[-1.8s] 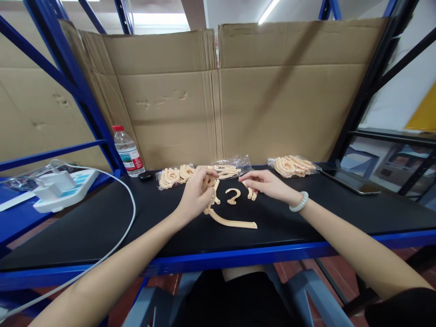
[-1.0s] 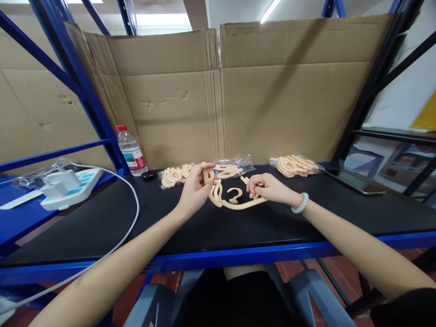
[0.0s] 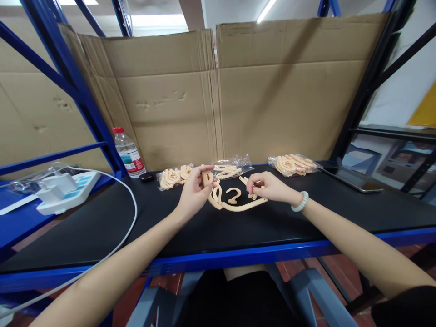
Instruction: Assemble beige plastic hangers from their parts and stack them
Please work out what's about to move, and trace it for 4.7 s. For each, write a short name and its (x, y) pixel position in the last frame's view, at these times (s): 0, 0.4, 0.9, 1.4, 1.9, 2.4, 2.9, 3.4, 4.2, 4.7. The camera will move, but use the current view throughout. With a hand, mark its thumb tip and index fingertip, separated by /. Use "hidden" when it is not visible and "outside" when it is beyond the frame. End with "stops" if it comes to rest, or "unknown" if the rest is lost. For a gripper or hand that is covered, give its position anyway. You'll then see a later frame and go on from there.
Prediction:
beige folding hanger: (215, 201) (216, 200) (215, 200) (216, 200) (217, 195) (221, 193) (219, 196) (219, 196) (206, 188) (206, 186)
beige hanger arm: (245, 207) (245, 207) (245, 207) (246, 206) (239, 197) (246, 192) (252, 187) (254, 184) (263, 179) (260, 166)
left hand: (216, 184)/(215, 169) (217, 184)/(214, 169) (217, 184)/(215, 169) (218, 184)/(214, 169) (218, 182)/(211, 167) (223, 183)/(222, 181) (223, 183)/(223, 189) (223, 183)/(224, 190) (213, 177)/(214, 185) (210, 172)/(211, 179)
right hand: (256, 191)/(250, 196) (254, 191)/(248, 193) (252, 191)/(248, 193) (249, 192)/(247, 193) (231, 204)/(234, 200) (241, 196)/(239, 201) (239, 199)/(239, 206) (240, 198)/(241, 207) (247, 189)/(242, 200) (254, 177)/(252, 177)

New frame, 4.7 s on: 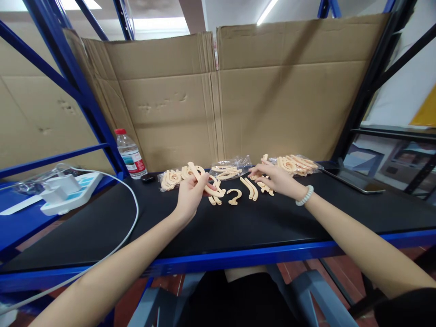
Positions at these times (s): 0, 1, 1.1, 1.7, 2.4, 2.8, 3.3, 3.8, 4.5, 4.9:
beige folding hanger: (206, 187) (208, 188) (208, 188) (228, 197) (229, 204) (218, 212) (202, 234) (195, 228) (217, 209) (214, 190)
beige hanger arm: (260, 167) (248, 186) (248, 186) hidden hidden hidden hidden (247, 188) stops
beige hanger clip: hidden hidden hidden hidden hidden (247, 198) (256, 207) (271, 188) (268, 180) hidden
beige hanger hook: hidden hidden hidden (236, 210) (253, 221) (226, 230) (205, 258) (188, 243) (240, 220) (243, 196)
left hand: (210, 173)/(211, 180) (213, 175)/(214, 181) (215, 175)/(215, 183) (236, 198)/(235, 188) (237, 194)/(230, 188) (227, 194)/(231, 182) (226, 202)/(228, 202) (221, 188)/(220, 194) (215, 176)/(213, 182) (208, 171)/(202, 175)
right hand: (255, 178)/(252, 178) (246, 198)/(244, 198) (245, 196)/(242, 195) (237, 189)/(235, 184) (233, 186)/(234, 189) (236, 189)/(230, 191) (237, 201)/(240, 209) (252, 175)/(249, 183) (269, 177)/(265, 180) (256, 174)/(251, 171)

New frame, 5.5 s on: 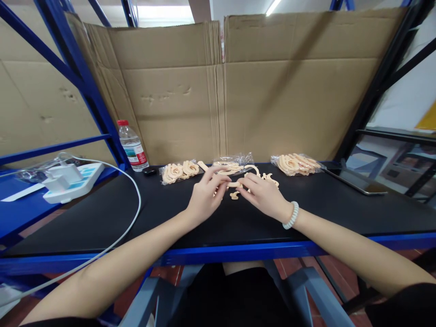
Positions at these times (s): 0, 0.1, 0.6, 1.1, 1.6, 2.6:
beige folding hanger: (228, 183) (213, 178) (210, 180) (208, 177) (206, 172) (216, 191)
beige hanger hook: (251, 170) (252, 170) (253, 171) hidden hidden (234, 189)
left hand: (226, 184)/(230, 182) (232, 191)/(234, 187) (232, 190)/(231, 189) (230, 194)/(230, 198) (222, 188)/(220, 186) (223, 201)/(221, 189)
right hand: (240, 189)/(238, 188) (239, 190)/(238, 189) (238, 193)/(237, 188) (236, 198)/(237, 194) (260, 162)/(253, 169) (237, 190)/(231, 190)

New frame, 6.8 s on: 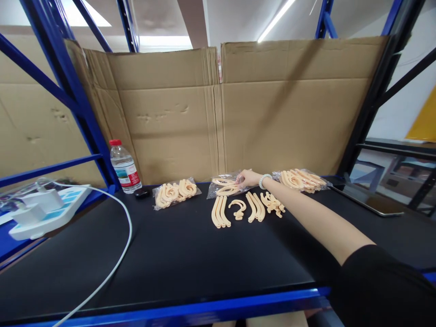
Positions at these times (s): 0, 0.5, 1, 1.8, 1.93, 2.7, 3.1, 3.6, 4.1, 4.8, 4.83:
beige folding hanger: (229, 187) (232, 184) (237, 179) (231, 179) (228, 188) (213, 196) (214, 206) (229, 216) (230, 211) (218, 212) (218, 212)
beige hanger clip: hidden hidden hidden hidden hidden hidden (263, 178) (260, 186) (256, 198) (261, 203) (261, 201)
right hand: (238, 189)/(237, 186) (241, 176)/(240, 175) (251, 168)/(253, 165) (249, 164)/(251, 160) (243, 172)/(246, 168) (242, 209)/(249, 209) (250, 195)/(258, 193) (241, 208)/(243, 204) (235, 218)/(242, 220) (234, 216)/(242, 216) (235, 214)/(243, 215)

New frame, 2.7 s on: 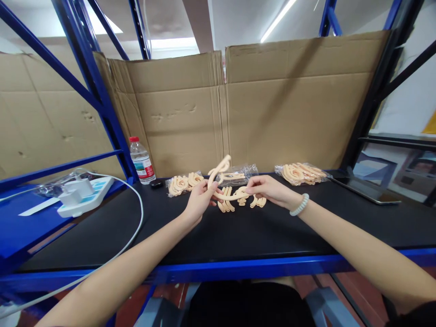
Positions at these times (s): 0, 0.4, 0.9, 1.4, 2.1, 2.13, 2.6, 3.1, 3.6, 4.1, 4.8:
beige folding hanger: (219, 182) (220, 190) (232, 198) (234, 194) (224, 194) (223, 194) (220, 188) (223, 191) (224, 194) (226, 203) (225, 195)
beige hanger clip: hidden (263, 167) (259, 173) (256, 182) (259, 185) (260, 184) (269, 166) (272, 179) hidden hidden hidden
beige hanger arm: hidden hidden hidden hidden hidden hidden hidden hidden hidden (244, 183) (252, 178)
left hand: (221, 182)/(217, 187) (216, 185)/(205, 167) (237, 208)/(235, 205) (235, 205)/(234, 207) (227, 203)/(234, 207) (227, 203)/(234, 206) (228, 197)/(225, 198) (230, 199)/(226, 200) (232, 196)/(224, 199) (224, 189)/(223, 168) (224, 187)/(219, 173)
right hand: (244, 193)/(250, 194) (251, 181)/(258, 180) (243, 191)/(245, 188) (237, 198)/(244, 201) (236, 195)/(244, 197) (237, 194)/(244, 196) (260, 179)/(260, 180) (274, 190)/(278, 189) (251, 185)/(251, 183) (236, 195)/(238, 197) (239, 199)/(232, 183)

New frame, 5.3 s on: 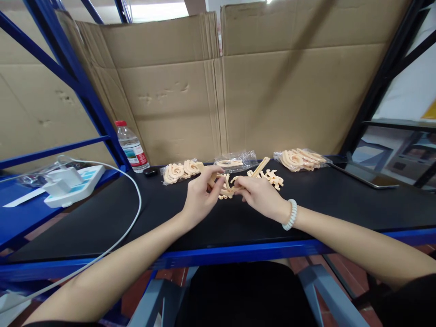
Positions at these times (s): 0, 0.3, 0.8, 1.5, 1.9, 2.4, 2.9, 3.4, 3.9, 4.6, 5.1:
beige folding hanger: (222, 191) (222, 193) (210, 186) (213, 186) (213, 187) (213, 186) (214, 186) (225, 193) (225, 191) (229, 181) (229, 182)
beige hanger arm: (258, 171) (249, 171) (257, 168) (250, 178) (249, 182) (249, 184) hidden hidden hidden hidden hidden
left hand: (223, 180)/(223, 173) (221, 178)/(220, 176) (217, 173)/(212, 172) (217, 172)/(213, 170) (217, 172)/(213, 170) (217, 172)/(213, 170) (218, 172)/(214, 170) (235, 191)/(230, 161) (239, 201)/(229, 157) (232, 184)/(227, 179) (232, 184)/(225, 181)
right hand: (240, 189)/(239, 194) (240, 191)/(236, 197) (245, 185)/(243, 190) (247, 187)/(244, 188) (249, 189)/(247, 192) (246, 190)/(246, 191) (247, 196)/(248, 194) (230, 188)/(231, 184) (230, 181)/(234, 184) (234, 185)/(231, 167) (235, 174)/(237, 178)

